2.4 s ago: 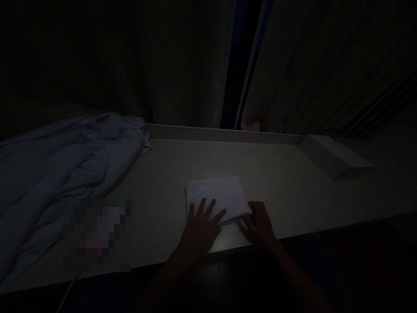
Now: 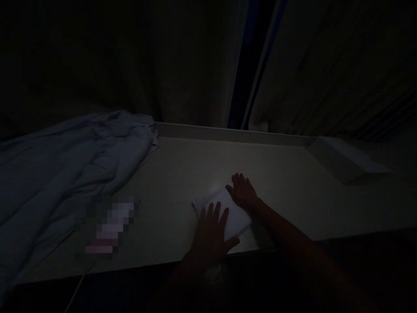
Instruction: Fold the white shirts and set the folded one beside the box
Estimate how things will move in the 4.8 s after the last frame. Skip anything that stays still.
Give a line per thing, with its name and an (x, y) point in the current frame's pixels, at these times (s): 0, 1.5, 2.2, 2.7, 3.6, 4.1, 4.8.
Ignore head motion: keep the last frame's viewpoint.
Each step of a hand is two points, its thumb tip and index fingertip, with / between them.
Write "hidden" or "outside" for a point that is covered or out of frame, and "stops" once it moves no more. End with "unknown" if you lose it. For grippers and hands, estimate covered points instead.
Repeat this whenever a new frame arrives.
folded white shirt: (223, 212) (238, 212) (231, 200) (230, 198) stops
left hand: (237, 239)/(229, 210) (213, 209)/(208, 208) (214, 216)/(210, 214) (212, 218)/(207, 215) (215, 220)/(207, 219) (213, 221)/(208, 224) (218, 222)/(211, 219)
right hand: (228, 187)/(233, 177) (262, 199)/(266, 206) (257, 215)/(256, 207) (226, 214)/(226, 198) unknown

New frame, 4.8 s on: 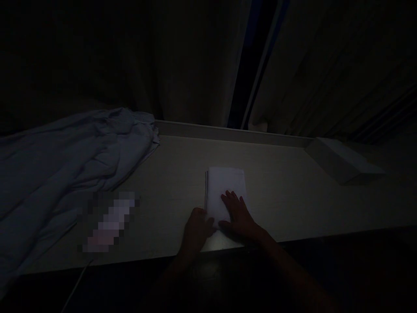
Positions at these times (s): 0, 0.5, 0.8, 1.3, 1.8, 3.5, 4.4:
folded white shirt: (225, 197) (225, 197) (225, 198) (222, 206) (219, 206) (222, 201) (222, 201)
left hand: (217, 218)/(209, 215) (214, 217)/(207, 214) (214, 205)/(210, 214) (207, 197)/(203, 207) (202, 196)/(200, 204) (198, 216)/(194, 214) (227, 217)/(227, 204)
right hand: (220, 223)/(223, 196) (233, 202)/(237, 189) (236, 202)/(242, 190) (242, 193)/(244, 188) (239, 193)/(241, 191) (241, 196)/(244, 193) (245, 200)/(244, 195)

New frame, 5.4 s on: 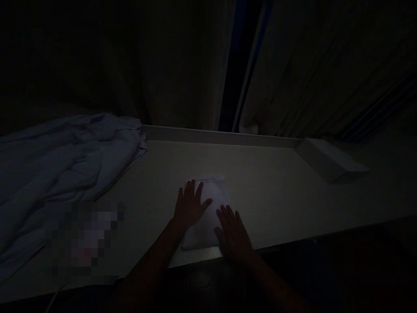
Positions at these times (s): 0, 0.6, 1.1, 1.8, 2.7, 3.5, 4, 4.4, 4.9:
folded white shirt: (206, 212) (208, 210) (210, 211) (205, 210) (204, 212) (209, 209) (210, 210) (213, 208) (215, 210)
left hand: (211, 198)/(203, 183) (213, 229)/(202, 205) (212, 229)/(202, 205) (220, 245)/(207, 218) (203, 200)/(205, 184) (209, 218)/(214, 202) (187, 257)/(179, 242) (191, 244)/(181, 246) (181, 255)/(176, 253)
right hand: (217, 230)/(217, 211) (200, 203)/(198, 188) (209, 183)/(210, 172) (182, 218)/(179, 202) (186, 198)/(187, 184) (232, 242)/(230, 219) (221, 256)/(218, 234) (222, 256)/(221, 232) (224, 256)/(224, 233)

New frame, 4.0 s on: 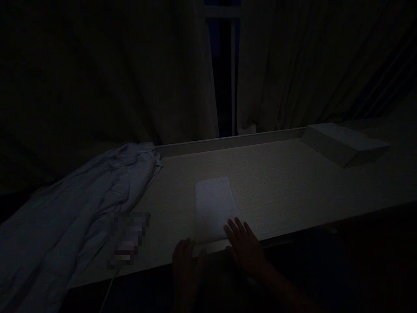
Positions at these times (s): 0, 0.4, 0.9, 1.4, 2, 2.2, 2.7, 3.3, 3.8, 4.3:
folded white shirt: (216, 209) (221, 207) (224, 208) (221, 210) (231, 212) (233, 212) (235, 212) (235, 210) (236, 210) (260, 205)
left hand: (202, 250)/(194, 238) (203, 239)/(196, 242) (197, 248)/(193, 248) (225, 261)/(223, 238) (205, 242)/(209, 225) (209, 245)/(210, 228) (213, 242)/(218, 226) (219, 214)/(216, 199) (222, 215)/(219, 202) (214, 214)/(209, 203)
right hand: (230, 248)/(224, 228) (230, 247)/(226, 226) (232, 247)/(228, 227) (247, 224)/(240, 216) (253, 220)/(249, 208) (261, 211)/(261, 201) (269, 215)/(263, 212) (243, 218)/(243, 202) (230, 220)/(230, 203) (250, 211)/(248, 198)

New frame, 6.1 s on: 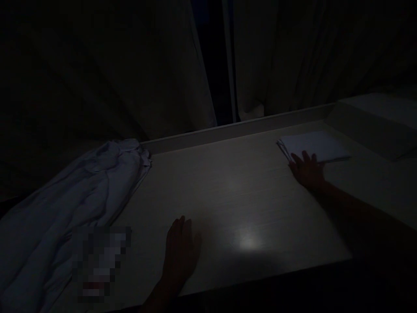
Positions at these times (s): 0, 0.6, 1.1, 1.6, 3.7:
white collared long-sleeve shirt: (70, 213) (70, 213) (70, 213) (70, 213) (24, 249)
left hand: (198, 234)/(192, 221) (198, 233)/(191, 221) (196, 236)/(192, 222) (196, 232)/(190, 219) (87, 200)/(95, 201)
right hand: (293, 161)/(295, 151) (256, 221)/(257, 203) (262, 218)/(264, 201) unknown

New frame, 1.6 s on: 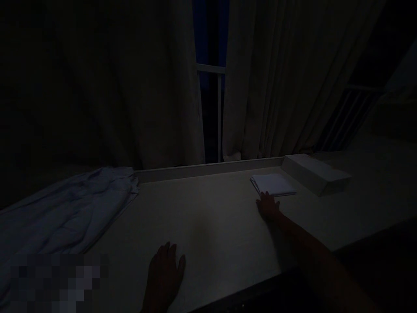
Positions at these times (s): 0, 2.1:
white collared long-sleeve shirt: (55, 222) outside
left hand: (182, 257)/(176, 246) (115, 211)/(118, 213)

